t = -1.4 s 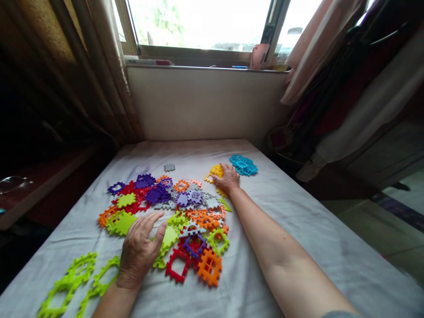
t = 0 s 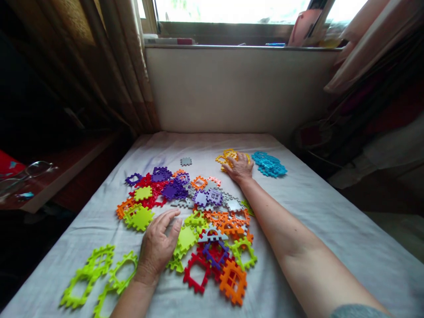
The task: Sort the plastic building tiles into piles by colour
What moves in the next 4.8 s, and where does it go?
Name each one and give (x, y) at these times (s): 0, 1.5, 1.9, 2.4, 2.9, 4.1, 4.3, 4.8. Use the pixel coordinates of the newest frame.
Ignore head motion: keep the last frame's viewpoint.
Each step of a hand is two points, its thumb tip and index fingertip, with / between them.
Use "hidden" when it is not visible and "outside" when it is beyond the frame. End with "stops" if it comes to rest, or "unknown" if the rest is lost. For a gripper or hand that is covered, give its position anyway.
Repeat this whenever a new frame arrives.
orange window tile: (233, 281) (233, 281) (233, 281) (196, 293) (192, 292) (173, 298) stops
solid purple tile: (173, 190) (173, 190) (173, 190) (176, 245) (172, 255) (145, 267) stops
lime green frame tile: (243, 254) (236, 251) (236, 252) hidden hidden (270, 243) (270, 246) (272, 259)
lime green frame tile: hidden hidden hidden hidden hidden (125, 277) (125, 277) (113, 297)
left hand: (178, 221)/(179, 213) (168, 195)/(161, 181) (129, 241)/(127, 216) (185, 279)/(169, 237) (186, 294)/(181, 261) (114, 282)/(117, 264) (128, 289)/(125, 261) (118, 298)/(134, 268)
right hand: (223, 164)/(226, 159) (230, 216)/(228, 208) (232, 218)/(233, 208) (203, 227)/(204, 212) (230, 259)/(226, 240) (269, 247)/(266, 236) (269, 248)/(263, 236) (265, 251)/(256, 237)

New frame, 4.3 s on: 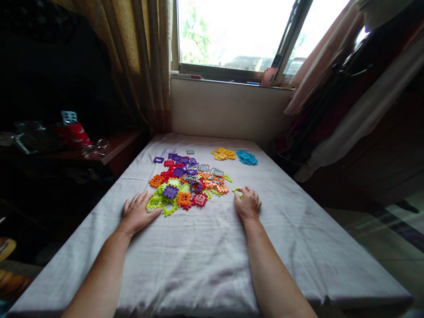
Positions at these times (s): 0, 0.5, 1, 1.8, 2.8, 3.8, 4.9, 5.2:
solid purple tile: (170, 192) (170, 192) (170, 192) (172, 193) (146, 194) stops
lime green frame tile: (156, 202) (157, 198) (185, 209) (245, 188) (241, 191) stops
solid lime green tile: hidden hidden hidden hidden (180, 192) (214, 189) (250, 196) (250, 196)
left hand: (158, 207)/(154, 197) (160, 198)/(163, 193) (183, 206)/(187, 197) (167, 199)/(168, 191) (176, 201)/(176, 197) (183, 201)/(185, 198) (171, 210)/(170, 201) (172, 207)/(171, 207)
right hand: (238, 194)/(236, 190) (234, 192)/(231, 188) (194, 205)/(194, 202) (252, 189)/(252, 188) (250, 192)/(247, 190) (223, 188)/(220, 189) (259, 196)/(258, 194) (260, 193)/(257, 190)

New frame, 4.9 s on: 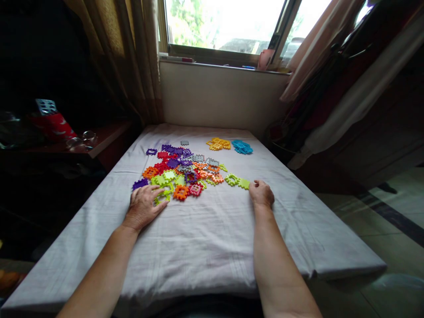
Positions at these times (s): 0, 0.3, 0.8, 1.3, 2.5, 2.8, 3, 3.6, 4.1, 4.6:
lime green frame tile: (163, 196) (166, 194) (182, 195) (218, 176) (244, 183) (244, 183) (244, 183) (244, 183) hidden hidden
lime green frame tile: hidden hidden (148, 192) hidden (165, 191) (178, 195) (186, 195) (244, 176) (240, 178) hidden
left hand: (165, 201)/(164, 192) (167, 198)/(165, 198) (174, 192)/(173, 193) (171, 193)/(167, 193) (165, 197)/(162, 198) (179, 200)/(177, 198) (184, 203)/(184, 200) (181, 203)/(183, 192) (176, 201)/(176, 193) (170, 200)/(172, 192)
right hand: (253, 184)/(253, 182) (254, 181)/(251, 178) (197, 193)/(196, 188) (224, 177)/(222, 179) (252, 181)/(251, 186) (216, 182)/(216, 187) (194, 194)/(193, 197) (248, 178)/(246, 179) (240, 179)/(237, 177) (229, 180)/(228, 175)

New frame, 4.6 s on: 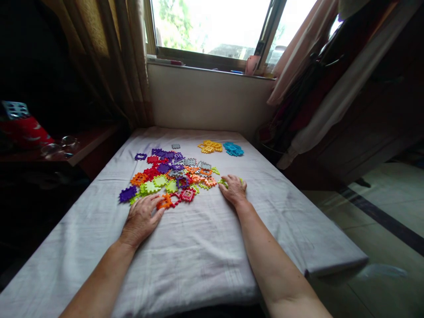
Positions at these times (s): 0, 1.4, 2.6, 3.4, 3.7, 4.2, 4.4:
lime green frame tile: (215, 171) (230, 181) (240, 177) (239, 182) hidden hidden hidden
lime green frame tile: (195, 189) (195, 189) (195, 189) (195, 190) (194, 193) (214, 181) (241, 182)
right hand: (222, 184)/(221, 179) (230, 184)/(230, 182) (246, 175)/(244, 175) (199, 193)/(197, 190) (193, 198)/(193, 198) (223, 179)/(220, 181) (247, 178)/(245, 180)

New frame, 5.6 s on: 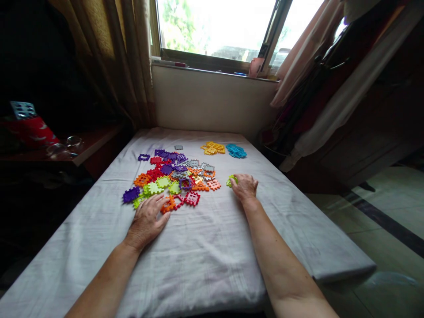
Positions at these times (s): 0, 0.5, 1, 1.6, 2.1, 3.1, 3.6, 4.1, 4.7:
lime green frame tile: hidden hidden hidden (189, 177) (195, 176) (191, 182) (188, 182) (248, 186) (248, 186)
right hand: (231, 179)/(232, 178) (183, 190)/(183, 188) (190, 181)/(189, 182) (186, 177)/(191, 172) (196, 182)/(201, 173) (199, 186)/(198, 183) (194, 184)/(193, 182) (257, 184)/(256, 182) (224, 182)/(221, 180)

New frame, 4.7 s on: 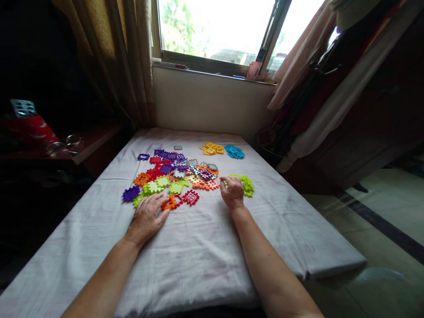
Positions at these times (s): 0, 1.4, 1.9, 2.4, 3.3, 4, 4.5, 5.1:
solid lime green tile: (176, 187) (176, 187) (176, 187) (177, 188) (215, 191) (240, 194) stops
lime green tile: hidden hidden hidden hidden (179, 186) (179, 186) (180, 185) (234, 182)
left hand: (167, 209)/(169, 200) (167, 209)/(168, 200) (167, 206)/(168, 197) (175, 194)/(177, 184) (213, 197)/(211, 188) (214, 192)/(215, 189) (178, 188)/(174, 184) (234, 194)/(234, 188)
right hand: (223, 182)/(220, 180) (241, 198)/(239, 196) (244, 193)/(243, 193) unknown

